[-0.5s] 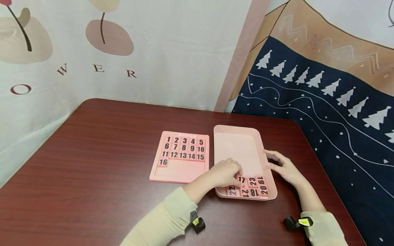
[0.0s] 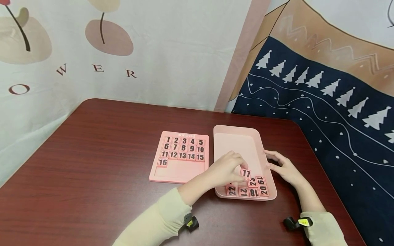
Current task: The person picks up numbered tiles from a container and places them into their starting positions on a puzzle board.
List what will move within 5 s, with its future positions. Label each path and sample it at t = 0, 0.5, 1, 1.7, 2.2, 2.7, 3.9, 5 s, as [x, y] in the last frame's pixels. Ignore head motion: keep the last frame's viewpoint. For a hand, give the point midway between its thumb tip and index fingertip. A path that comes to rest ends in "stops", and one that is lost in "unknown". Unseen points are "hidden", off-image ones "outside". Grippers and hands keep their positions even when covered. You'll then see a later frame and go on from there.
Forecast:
pink number tile 17: [246, 174] [241, 172] [220, 171] [188, 164] [174, 162] [172, 163] hidden [173, 163]
left hand: [242, 175] [237, 173] [217, 172] [185, 166] [170, 164] [169, 164] [189, 168] [249, 190]

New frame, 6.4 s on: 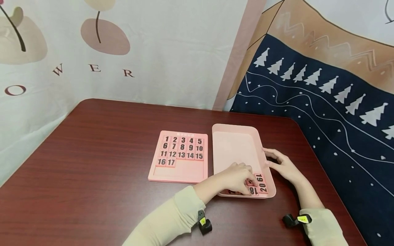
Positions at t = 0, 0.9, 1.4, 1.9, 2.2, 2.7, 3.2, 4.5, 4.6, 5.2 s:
pink number tile 18: [254, 191] [252, 187] [251, 190] [250, 187] [253, 184] [251, 176] [225, 167] [182, 168] stops
left hand: [248, 192] [246, 191] [245, 192] [244, 190] [247, 188] [243, 180] [218, 171] [176, 171] stops

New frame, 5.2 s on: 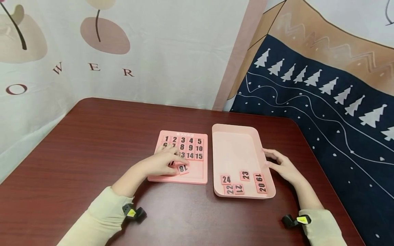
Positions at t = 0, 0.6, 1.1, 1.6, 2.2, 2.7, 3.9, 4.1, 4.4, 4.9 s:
left hand: [177, 169] [177, 170] [175, 171] [181, 169] [177, 165] [191, 163] [253, 173] [254, 175] [255, 177] [253, 182]

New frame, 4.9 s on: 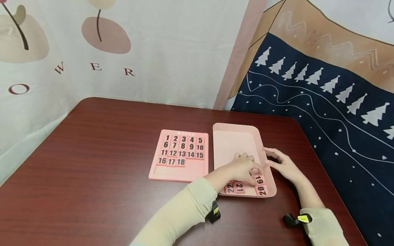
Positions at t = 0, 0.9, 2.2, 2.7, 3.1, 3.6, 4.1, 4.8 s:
pink number tile 19: [259, 180] [255, 180] [226, 165] [202, 161] [192, 162] stops
left hand: [254, 181] [249, 182] [219, 167] [195, 164] [186, 164] [184, 165] [185, 165] [204, 166]

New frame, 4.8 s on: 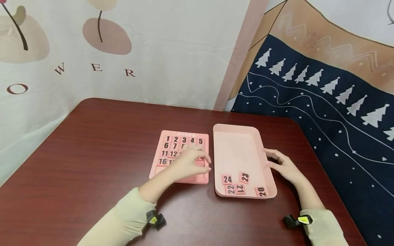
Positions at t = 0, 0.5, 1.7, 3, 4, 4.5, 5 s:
pink number tile 20: [261, 191] [261, 191] [261, 191] [258, 179] [210, 165] [203, 163] [201, 164]
left hand: [204, 167] [239, 181] [255, 192] [252, 181] [203, 166] [195, 163] [193, 164]

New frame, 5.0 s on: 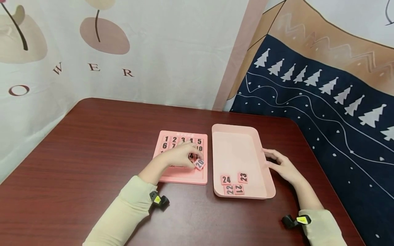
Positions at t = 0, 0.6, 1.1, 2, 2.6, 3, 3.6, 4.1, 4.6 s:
left hand: [192, 164] [194, 167] [192, 166] [194, 166] [230, 177] [237, 189] stops

